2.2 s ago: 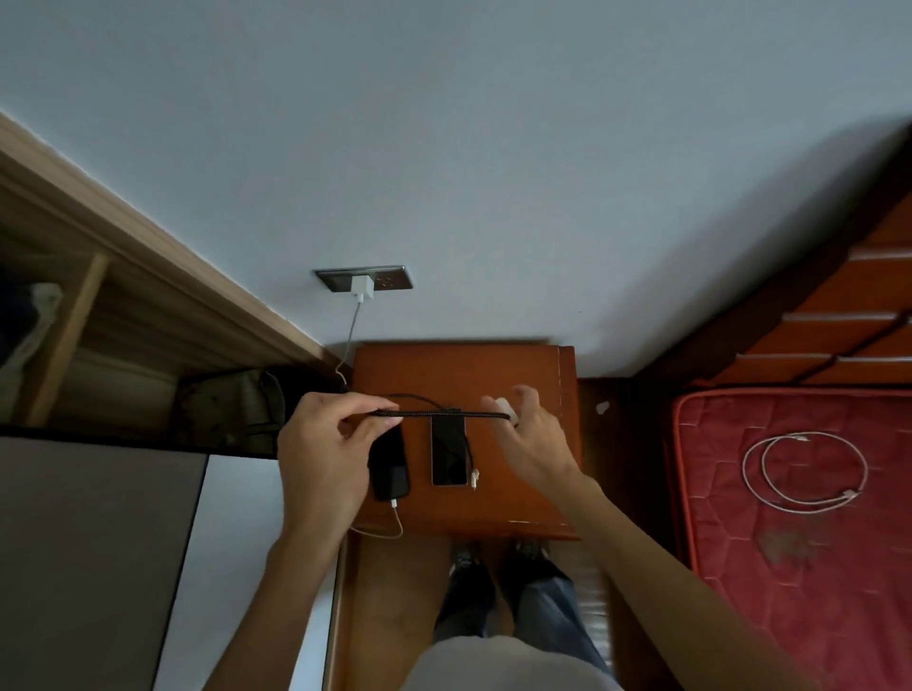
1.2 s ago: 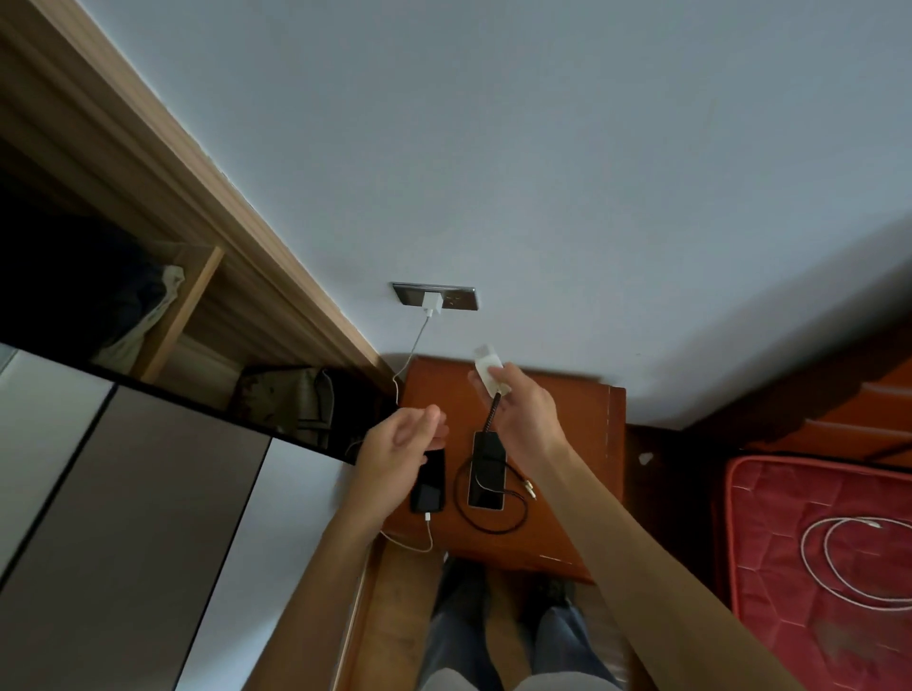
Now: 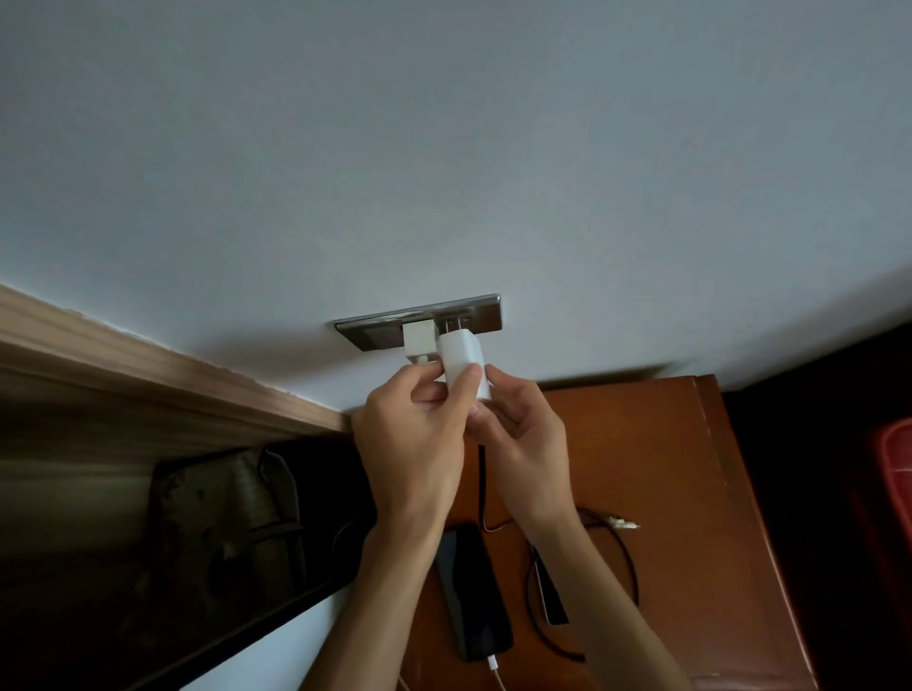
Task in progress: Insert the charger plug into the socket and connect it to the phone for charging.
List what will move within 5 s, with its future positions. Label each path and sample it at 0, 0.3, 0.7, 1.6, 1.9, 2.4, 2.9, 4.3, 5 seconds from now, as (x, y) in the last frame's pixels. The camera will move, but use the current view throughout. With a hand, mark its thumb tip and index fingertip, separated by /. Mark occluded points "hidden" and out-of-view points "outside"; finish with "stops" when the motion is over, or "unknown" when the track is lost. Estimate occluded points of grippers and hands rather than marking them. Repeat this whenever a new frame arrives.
black braided charging cable: (530, 570) (522, 585) (612, 526) (623, 515) (631, 508) (633, 513) (634, 516) (494, 523) (550, 511)
left hand: (470, 363)/(456, 358) (478, 362)/(469, 367) (480, 361)/(459, 355) (482, 351)/(454, 365) (484, 349)/(458, 364) (492, 345)/(463, 366) (478, 341)/(462, 361) (455, 461)/(467, 449) (544, 592)/(539, 561)
right hand: (470, 403)/(484, 372) (476, 404)/(483, 378) (474, 403)/(480, 376) (472, 394)/(481, 367) (469, 395)/(479, 368) (471, 402)/(479, 370) (472, 403)/(482, 369) (494, 407)/(496, 382) (623, 548)/(623, 523)

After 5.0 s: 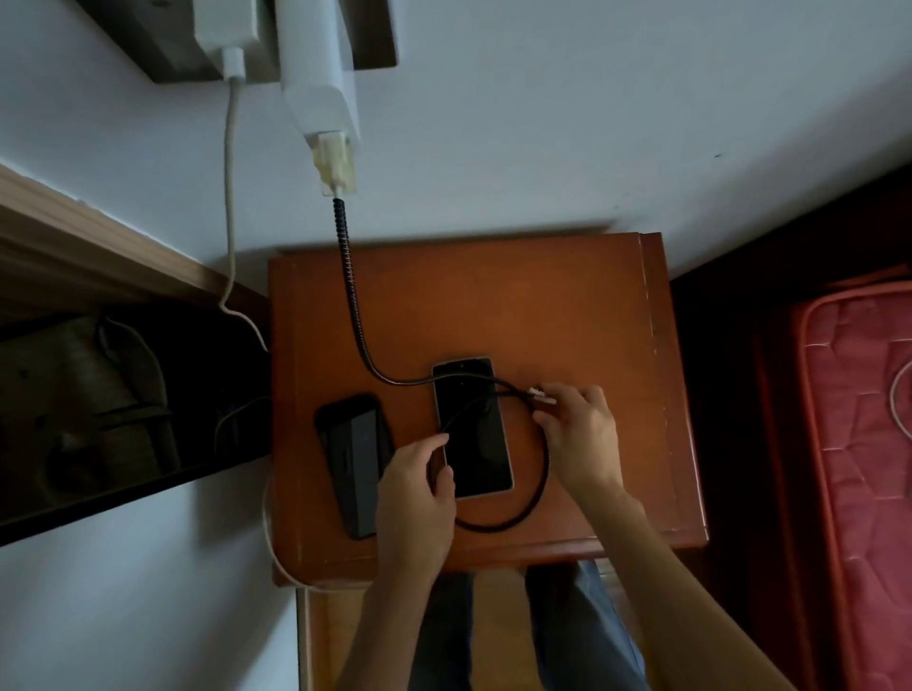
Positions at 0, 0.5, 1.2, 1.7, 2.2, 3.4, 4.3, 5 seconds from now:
black braided charging cable: (463, 376) (494, 437) (536, 541) (453, 584) (408, 647) (385, 548) (416, 567) (401, 552)
silver-edged smartphone: (473, 426) (473, 426) (473, 426) (473, 426) (473, 426) (492, 423) (516, 439) (519, 441)
left hand: (447, 461)/(445, 429) (482, 511)/(468, 483) (515, 554)/(524, 518) outside (421, 680)/(469, 651) (537, 438)/(449, 431) (552, 426)/(511, 432) (561, 431)/(524, 450)
right hand: (540, 415)/(544, 390) (582, 386)/(561, 374) (562, 491)/(543, 461) (438, 654)/(431, 606) (464, 668)/(447, 641) (565, 512)/(545, 517) (577, 531)/(576, 512) (568, 516)/(568, 509)

